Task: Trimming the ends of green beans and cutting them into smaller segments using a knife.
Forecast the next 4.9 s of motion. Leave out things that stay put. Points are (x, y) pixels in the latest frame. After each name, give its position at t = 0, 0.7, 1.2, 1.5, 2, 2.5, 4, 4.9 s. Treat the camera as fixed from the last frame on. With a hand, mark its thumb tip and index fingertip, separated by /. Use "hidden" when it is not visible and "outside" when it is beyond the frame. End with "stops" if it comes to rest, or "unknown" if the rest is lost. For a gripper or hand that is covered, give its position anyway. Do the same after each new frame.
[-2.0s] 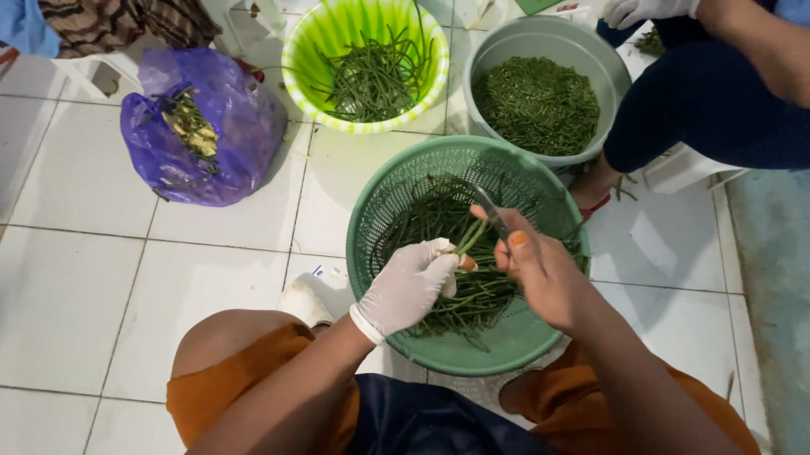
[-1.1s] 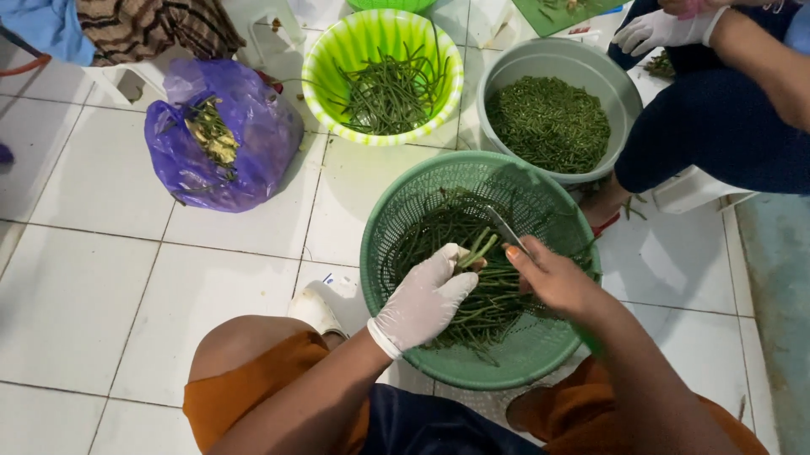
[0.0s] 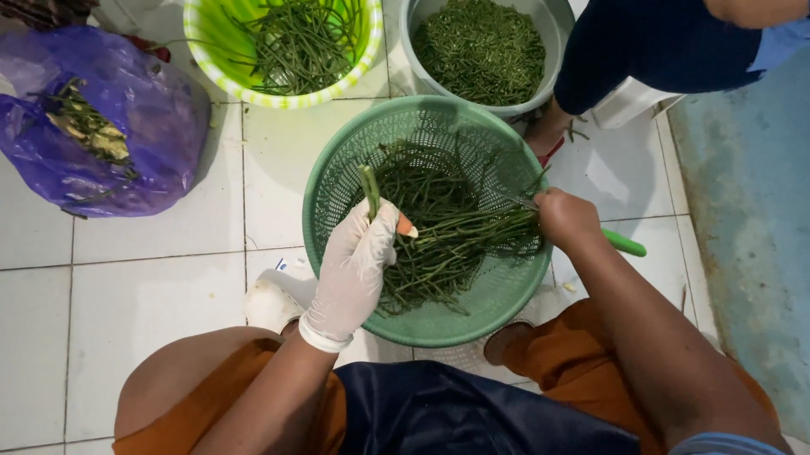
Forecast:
green-handled knife: (557, 215) (603, 144) (514, 147) (519, 159) (493, 169) (512, 137) (466, 160) (493, 186)
small bunch of green beans: (373, 202) (415, 213) (437, 225) (414, 216) (424, 219) (425, 213) (430, 215) (370, 206)
left hand: (395, 203)/(411, 228) (421, 217)/(439, 206) (453, 235)/(457, 243) (435, 226)/(444, 230) (444, 230)/(450, 232) (446, 233)/(452, 239) (429, 233)/(422, 236) (374, 179)/(399, 205)
right hand: (547, 216)/(542, 214) (582, 165)/(574, 177) (498, 174)/(490, 174) (524, 112)/(475, 127) (487, 120)/(467, 159) (528, 101)/(496, 90) (465, 139)/(450, 130) (465, 148)/(454, 144)

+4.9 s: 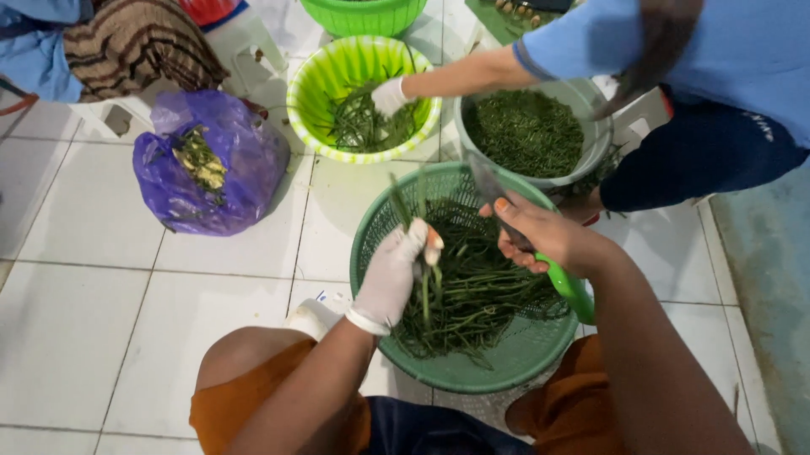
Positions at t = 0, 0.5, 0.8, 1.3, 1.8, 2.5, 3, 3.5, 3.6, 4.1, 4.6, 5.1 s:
green-handled knife: (521, 238) (502, 251) (477, 240) (472, 222) (519, 205) (472, 223) (467, 234) (485, 224) (495, 217) (527, 227) (494, 251) (486, 252)
small bunch of green beans: (415, 240) (396, 220) (404, 226) (407, 225) (420, 243) (412, 227) (404, 218) (408, 221) (405, 219) (382, 211) (374, 209) (380, 216)
left hand: (422, 218)/(439, 242) (388, 196)/(394, 203) (393, 204)/(400, 208) (400, 206)/(408, 209) (413, 219)/(428, 230) (411, 213)/(426, 214) (422, 212)/(439, 207) (409, 212)/(427, 200) (403, 208)/(423, 196) (367, 198)/(383, 192) (353, 200)/(367, 192) (365, 205)/(383, 201)
right hand: (499, 202)/(491, 200) (492, 193)/(449, 218) (446, 246)/(439, 232) (452, 234)/(443, 227) (479, 201)/(478, 186) (441, 233)/(440, 225) (439, 248)/(436, 233) (452, 231)/(453, 228) (462, 224)/(466, 220) (505, 231)/(511, 219) (494, 203)/(476, 193) (485, 219)/(473, 209)

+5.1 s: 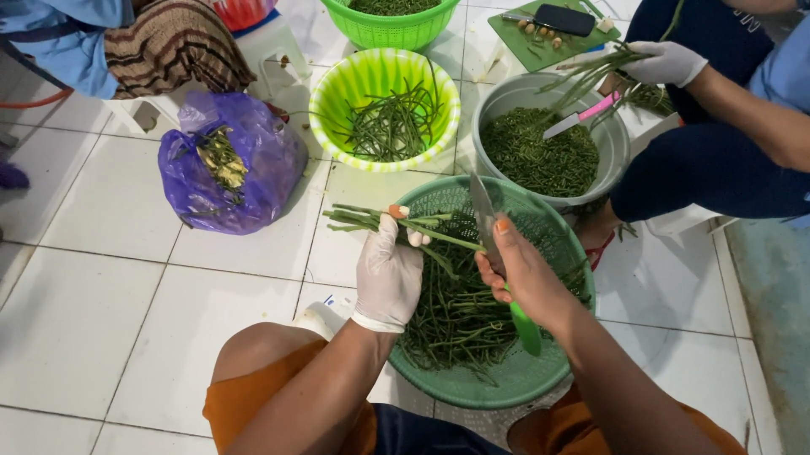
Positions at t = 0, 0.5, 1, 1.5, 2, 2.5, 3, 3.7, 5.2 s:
green-handled knife: (500, 265) (526, 267) (507, 246) (498, 288) (500, 296) (531, 243) (548, 239) (557, 240) (528, 256)
small bunch of green beans: (399, 224) (403, 233) (398, 233) (346, 201) (324, 196) (412, 225) (476, 257) (494, 315) (463, 266)
left hand: (385, 212)/(403, 209) (394, 215)/(402, 221) (388, 215)/(397, 220) (335, 188)/(342, 187) (314, 182)/(315, 186) (409, 219)/(416, 238) (480, 285)/(490, 277) (496, 355)/(497, 363) (470, 277)/(473, 311)
right hand: (501, 233)/(489, 223) (514, 215)/(475, 243) (501, 262)/(495, 248) (494, 226)/(450, 261) (489, 229)/(452, 271) (498, 235)/(494, 237) (519, 230)/(506, 221) (589, 197)/(511, 226) (570, 206)/(473, 217)

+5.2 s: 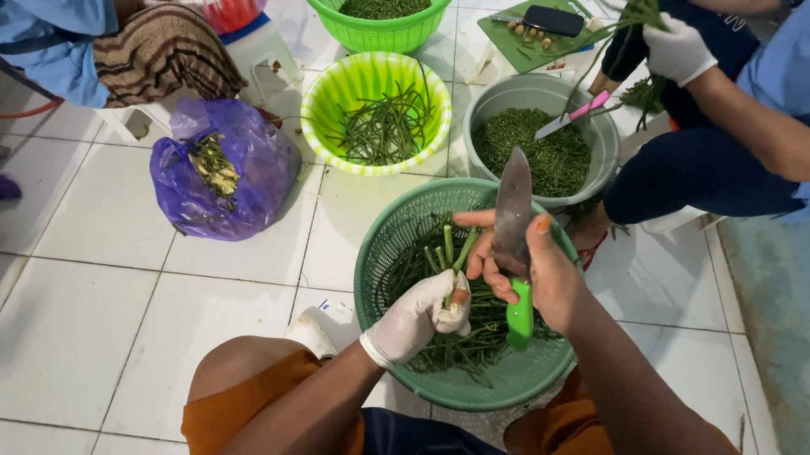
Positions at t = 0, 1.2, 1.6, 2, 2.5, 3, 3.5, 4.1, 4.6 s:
green-handled knife: (515, 257) (501, 245) (521, 248) (530, 239) (502, 276) (486, 249) (420, 84) (515, 248) (520, 295)
small bunch of green beans: (452, 268) (454, 268) (450, 265) (449, 265) (463, 277) (460, 252) (379, 69) hidden hidden
left hand: (460, 279)/(463, 312) (465, 281)/(466, 305) (456, 273)/(461, 306) (455, 274)/(456, 313) (482, 316)/(471, 318) (442, 292)/(409, 238) (433, 297)/(430, 260) (483, 409)/(496, 387) (481, 449)/(481, 431)
right hand: (554, 207)/(461, 219) (500, 235)/(489, 246) (507, 211)/(482, 228) (494, 235)/(489, 232) (462, 279)/(451, 279) (451, 258)/(461, 275) (387, 60)/(392, 37) (503, 261)/(513, 268) (517, 304)/(515, 309)

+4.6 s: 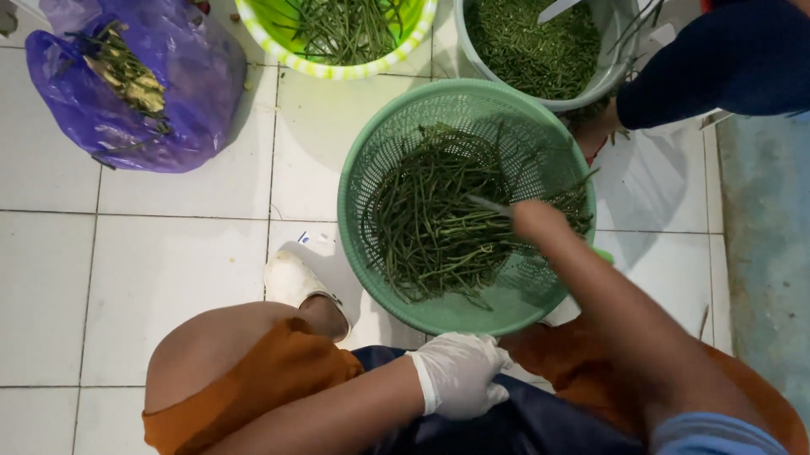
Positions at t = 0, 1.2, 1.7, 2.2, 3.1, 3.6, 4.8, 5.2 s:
green-handled knife: (525, 217) (514, 227) (512, 188) (581, 209) (549, 234) (557, 226) (526, 229) (555, 224)
bunch of long green beans: hidden (499, 227) (527, 202) (534, 181) (499, 199) (511, 191) (484, 187) (445, 178)
left hand: (507, 396)/(500, 372) (501, 380)/(492, 362) (515, 380)/(517, 348) (501, 276)/(503, 258) (499, 220)/(492, 216) (480, 198)/(475, 199) (514, 205)/(521, 178) (468, 174)/(478, 183)
right hand: (523, 228)/(518, 233) (494, 224)/(496, 215) (506, 207)/(507, 204) (540, 214)/(533, 206) (513, 246)/(510, 223) (517, 224)/(513, 227) (490, 233)/(485, 221) (519, 228)/(501, 213)

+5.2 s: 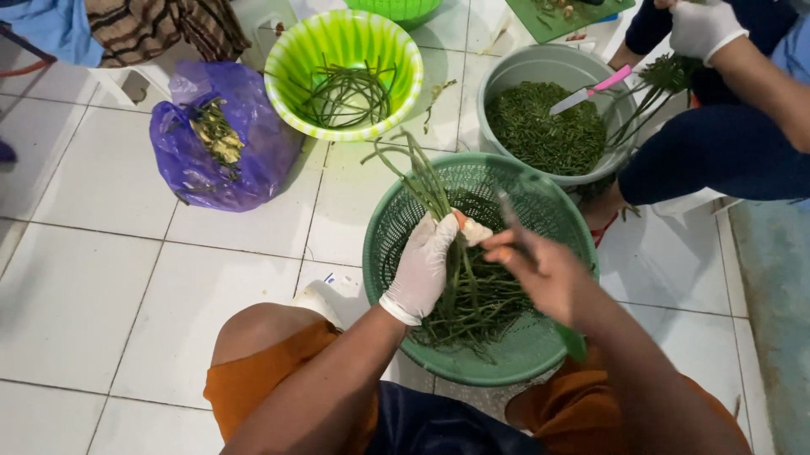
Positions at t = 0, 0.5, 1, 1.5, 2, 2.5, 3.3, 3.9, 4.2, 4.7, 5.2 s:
green-handled knife: (532, 259) (545, 253) (507, 242) (600, 246) (654, 239) (631, 244) (609, 240) (597, 240) (597, 241) (597, 234) (596, 248)
bunch of long green beans: (443, 215) (492, 246) (497, 248) (489, 244) (506, 246) (511, 246) (503, 246) (496, 248) (483, 233) stops
left hand: (461, 213)/(468, 221) (498, 265)/(501, 272) (497, 276)/(493, 263) (491, 250)/(500, 272) (499, 262)/(503, 281) (496, 262)/(500, 284) (493, 262)/(498, 279) (506, 272)/(499, 258) (491, 244)/(504, 251) (487, 243)/(501, 242) (482, 247)/(503, 263)
right hand: (500, 259)/(490, 249) (542, 247)/(515, 211) (505, 247)/(506, 232) (627, 196)/(564, 213) (715, 195)/(612, 177) (671, 195)/(591, 205) (626, 192)/(571, 202) (605, 193)/(564, 210) (608, 192)/(566, 214) (614, 200)/(569, 218) (637, 180)/(556, 183)

